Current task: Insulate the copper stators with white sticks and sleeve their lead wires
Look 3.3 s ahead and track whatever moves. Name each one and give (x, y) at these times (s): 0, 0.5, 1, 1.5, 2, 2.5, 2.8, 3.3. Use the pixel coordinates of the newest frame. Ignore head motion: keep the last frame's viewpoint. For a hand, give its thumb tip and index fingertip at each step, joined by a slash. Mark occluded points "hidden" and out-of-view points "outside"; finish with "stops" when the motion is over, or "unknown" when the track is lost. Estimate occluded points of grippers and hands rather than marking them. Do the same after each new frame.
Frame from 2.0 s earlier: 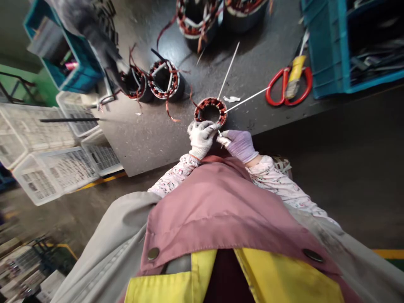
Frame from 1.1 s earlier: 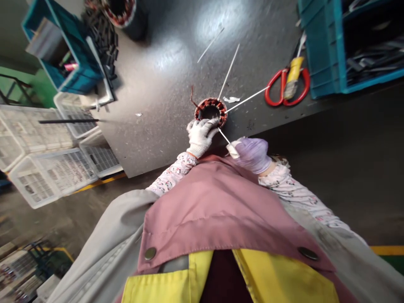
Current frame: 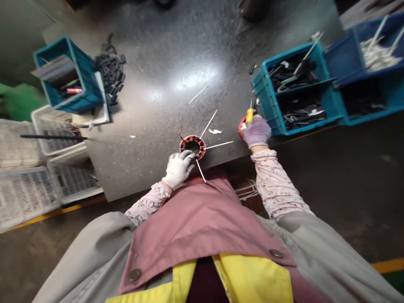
red-handled scissors: (244, 126) (237, 124) (215, 178) (203, 174) (211, 171) (210, 166) (207, 157) (221, 154)
yellow-handled screwdriver: (250, 114) (212, 117) stops
left hand: (192, 164)/(193, 156) (193, 170)/(193, 156) (198, 158)/(206, 152) (198, 158)/(202, 151) (195, 160)/(201, 153) (192, 159)/(200, 153) (189, 160)/(198, 155) (183, 159)/(191, 156)
right hand: (239, 125)/(248, 120) (248, 130)/(265, 119) (230, 177)/(231, 164) (213, 169)/(217, 160) (218, 169)/(222, 158) (216, 163)/(220, 155) (214, 157)/(215, 145) (224, 154)/(225, 146)

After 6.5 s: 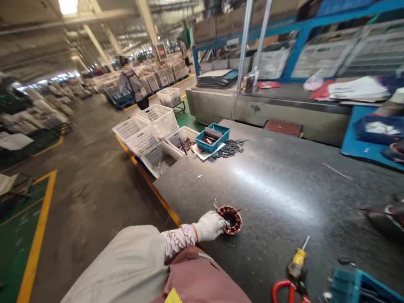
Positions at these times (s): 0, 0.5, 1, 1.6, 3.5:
copper-wound stator: (229, 221) (228, 218) (228, 218) (230, 222) (163, 206)
thin dark tool with green band: hidden (299, 287) (218, 244) hidden hidden
left hand: (224, 235)/(229, 228) (260, 284)/(264, 256) (203, 237)/(206, 244) (191, 213)/(194, 221) (152, 197)/(159, 197)

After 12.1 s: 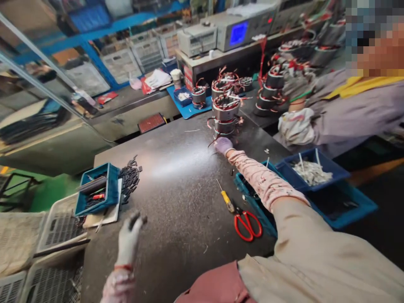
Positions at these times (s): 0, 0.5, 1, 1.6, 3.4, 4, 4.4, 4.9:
stack of stators with lead wires: (225, 116) (211, 173) (187, 206) (182, 207) hidden (186, 214) (184, 214) (187, 214)
left hand: (145, 217)/(143, 214) (199, 166)/(203, 153) (198, 228)/(186, 211) (191, 229)/(183, 212) unknown
right hand: (213, 148)/(218, 147) (201, 205)/(201, 206) (251, 234)/(246, 232) (273, 220)/(275, 220) (204, 211)/(199, 205) (276, 226)/(271, 220) (280, 218)/(277, 214) (268, 212)/(268, 208)

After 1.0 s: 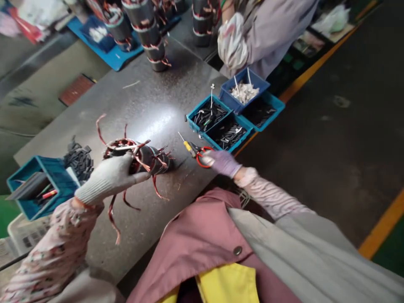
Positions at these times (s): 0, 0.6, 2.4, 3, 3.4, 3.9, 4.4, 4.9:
stack of stators with lead wires: (136, 159) (133, 162) hidden (139, 167) stops
right hand: (203, 160)/(201, 161) (222, 145)/(224, 145) (150, 155)/(145, 153) (224, 149)/(222, 146) (226, 141)/(225, 140) (218, 141)/(219, 139) (223, 129)/(224, 128) (171, 163)/(175, 165)

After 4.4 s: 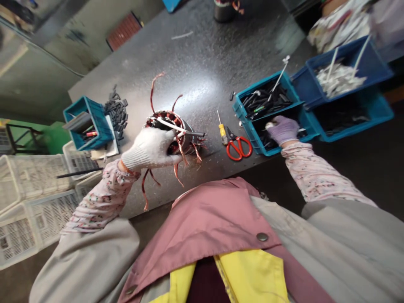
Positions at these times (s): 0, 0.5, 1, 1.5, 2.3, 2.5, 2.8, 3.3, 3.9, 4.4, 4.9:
stack of stators with lead wires: (172, 136) (171, 135) (172, 134) (162, 131) (173, 134) (171, 134) (170, 135) (172, 137) stops
black insulating sleeve: hidden (208, 144) (202, 141) (186, 138) hidden hidden hidden hidden hidden hidden hidden
black insulating sleeve: hidden hidden hidden hidden hidden hidden (216, 132) (200, 134) stops
left hand: (179, 153)/(172, 143) (183, 153)/(175, 142) (185, 153)/(177, 142) (177, 150)/(168, 144) (178, 151)/(172, 142) (178, 151)/(170, 142) (178, 154)/(169, 144) (176, 159)/(170, 148) (176, 161)/(173, 152) (177, 162)/(174, 153) (174, 160)/(170, 151)
right hand: (274, 122)/(275, 121) (205, 144)/(206, 146) (203, 147)/(199, 139) (189, 145)/(183, 142) (270, 128)/(271, 128) (276, 123)/(276, 123) (214, 133)/(212, 133) (202, 134)/(199, 135) (201, 139)/(203, 142) (202, 139)/(205, 144) (197, 135)/(202, 142)

